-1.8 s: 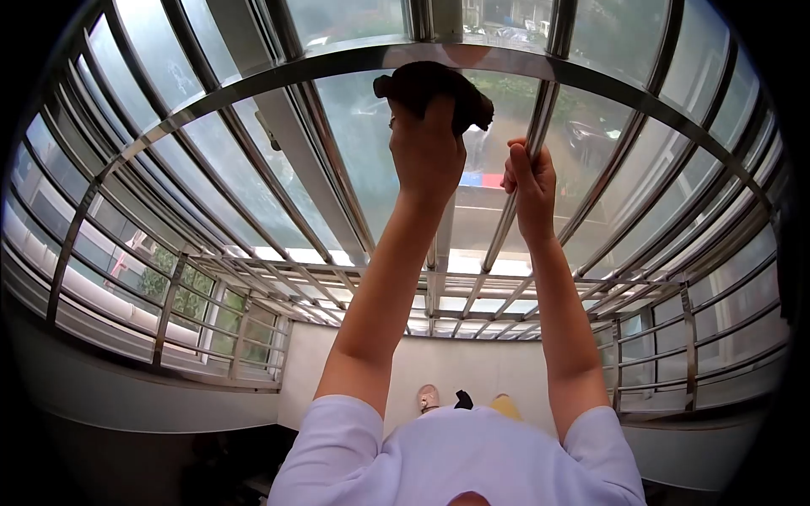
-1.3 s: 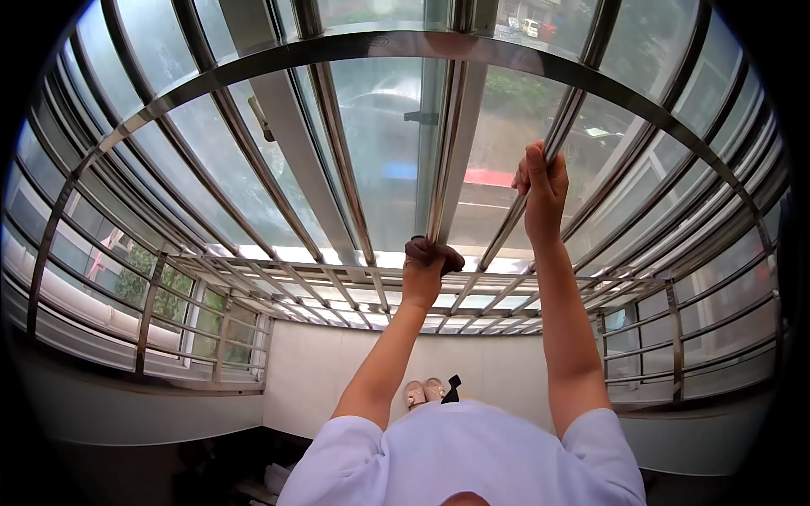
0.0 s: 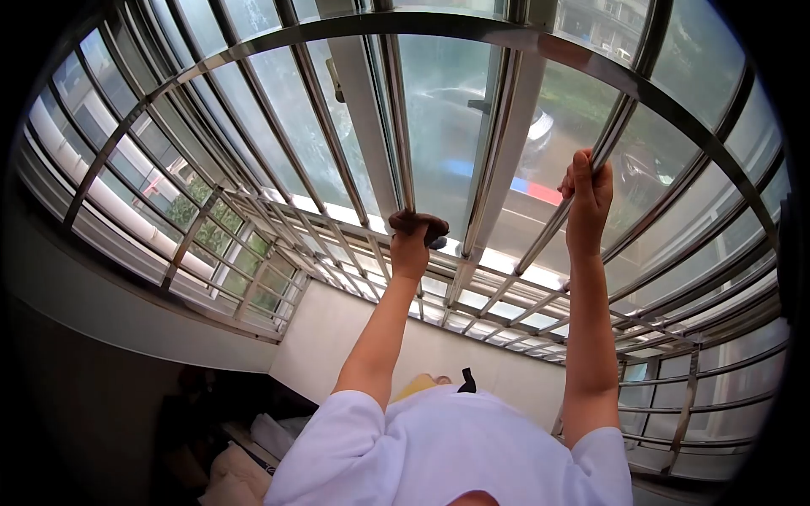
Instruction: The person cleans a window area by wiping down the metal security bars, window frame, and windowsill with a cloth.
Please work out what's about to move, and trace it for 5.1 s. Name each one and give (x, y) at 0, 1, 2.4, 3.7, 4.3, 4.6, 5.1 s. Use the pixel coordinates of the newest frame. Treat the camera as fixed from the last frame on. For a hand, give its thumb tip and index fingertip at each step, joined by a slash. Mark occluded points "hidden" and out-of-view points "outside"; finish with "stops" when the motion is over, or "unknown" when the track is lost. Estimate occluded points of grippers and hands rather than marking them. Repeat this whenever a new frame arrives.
dark brown cleaning cloth: (419, 226) (321, 69) (301, 148) (267, 161) (190, 93) (204, 93) (255, 184)
left hand: (422, 237)/(430, 223) (335, 92)/(331, 70) (306, 158)/(308, 150) (277, 167)/(277, 156) (207, 100)/(200, 89) (212, 103)/(206, 90) (260, 192)/(260, 181)
right hand: (582, 157)/(575, 158) (585, 157)/(582, 153) (317, 109)/(326, 102) (316, 113)/(328, 105) (319, 113)/(331, 97) (235, 167)/(231, 159) (224, 125)/(233, 110)

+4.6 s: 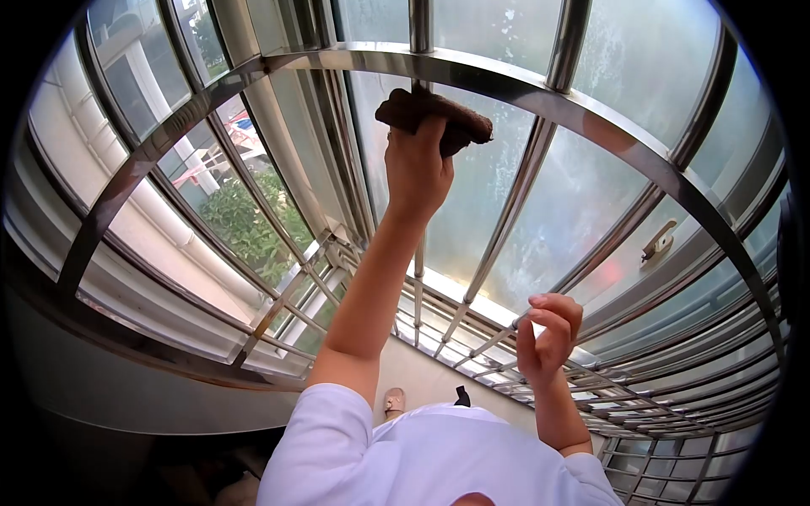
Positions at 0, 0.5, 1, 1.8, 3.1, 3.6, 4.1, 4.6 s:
dark brown cleaning cloth: (434, 118) (424, 268) (343, 79) (375, 246) (293, 235) (215, 252) (196, 206) (261, 301)
left hand: (443, 144)/(449, 118) (429, 279)/(437, 267) (365, 95)/(358, 73) (384, 253)/(384, 239) (303, 238)/(301, 225) (241, 243)/(226, 229) (212, 214)/(202, 198) (275, 300)/(271, 289)
right hand: (536, 320)/(545, 312) (482, 209)/(499, 187) (488, 206)/(495, 202) (489, 207)/(497, 204) (490, 206)/(495, 204) (489, 207)/(496, 205) (491, 209)/(502, 197) (339, 258)/(326, 244)

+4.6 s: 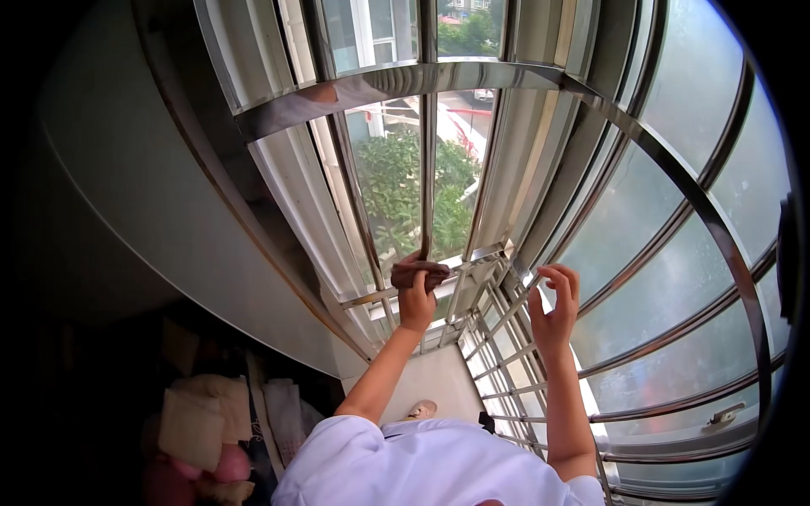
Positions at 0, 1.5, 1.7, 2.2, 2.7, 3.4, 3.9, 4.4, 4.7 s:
dark brown cleaning cloth: (419, 272) (369, 316) (357, 290) (432, 291) (447, 261) (489, 246) (514, 265) (525, 160) (544, 115)
left hand: (431, 279)/(436, 268) (375, 319)/(373, 303) (368, 299)/(366, 279) (444, 304)/(448, 287) (451, 273)/(457, 256) (496, 256)/(497, 245) (518, 282)/(529, 268) (546, 188)/(534, 145) (573, 135)/(542, 97)
right hand: (541, 290)/(543, 273) (572, 231)/(562, 224) stops

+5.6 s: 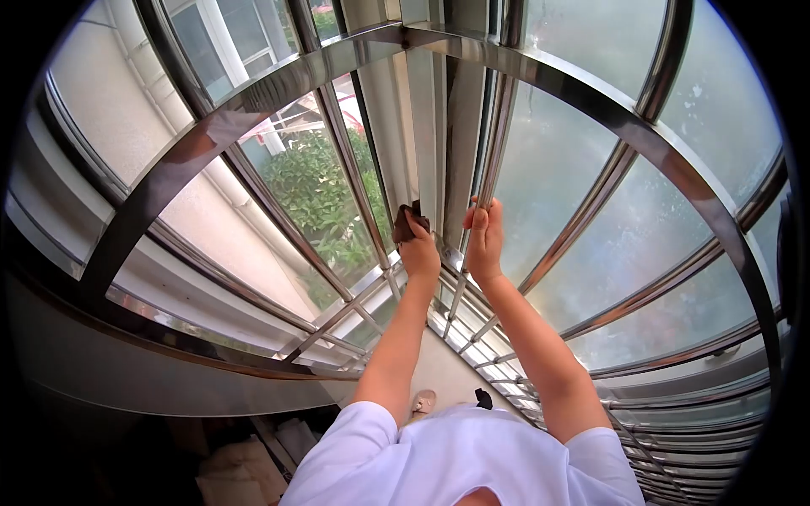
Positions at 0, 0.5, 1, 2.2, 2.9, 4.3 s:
dark brown cleaning cloth: (410, 221) (430, 199) (445, 248) hidden (184, 22) hidden
left hand: (421, 232)/(401, 209) (436, 226)/(446, 207) (434, 242)/(425, 216) unknown

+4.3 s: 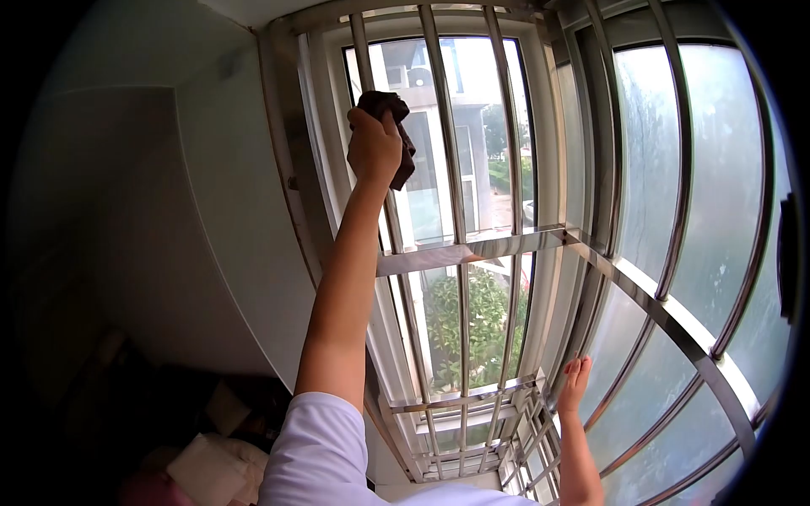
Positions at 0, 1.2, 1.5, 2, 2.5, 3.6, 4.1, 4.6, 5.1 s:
dark brown cleaning cloth: (389, 126) (514, 94) (501, 33) (516, 78) (520, 206) (615, 55) (606, 28) (629, 118) (580, 212)
left hand: (391, 112)/(365, 119) (521, 89)/(489, 72) (505, 11)/(470, 7) (512, 59)/(488, 63) (528, 214)/(497, 191) (617, 44)/(587, 29) outside (610, 76)/(609, 84) (576, 205)/(565, 182)

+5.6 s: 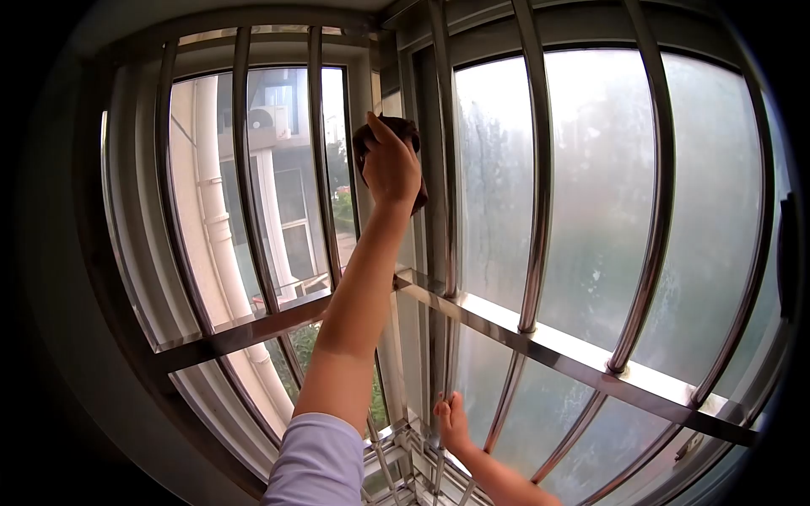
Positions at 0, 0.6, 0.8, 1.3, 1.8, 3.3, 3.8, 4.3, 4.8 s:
dark brown cleaning cloth: (395, 142) (395, 82) (392, 124) (399, 244) (545, 213) (546, 299) (644, 80) (616, 17) (662, 166)
left hand: (406, 138)/(366, 117) (402, 69)/(367, 64) (404, 124)/(365, 111) (402, 255)/(373, 232) (535, 200)/(500, 151) (542, 296)/(532, 269) (671, 73)/(631, 51) outside (671, 132)/(641, 126)
right hand: (443, 402)/(443, 401) (442, 402)/(441, 398) (442, 401)/(442, 396) (441, 402)/(445, 399) outside/(490, 503) (597, 484)/(623, 466) stops

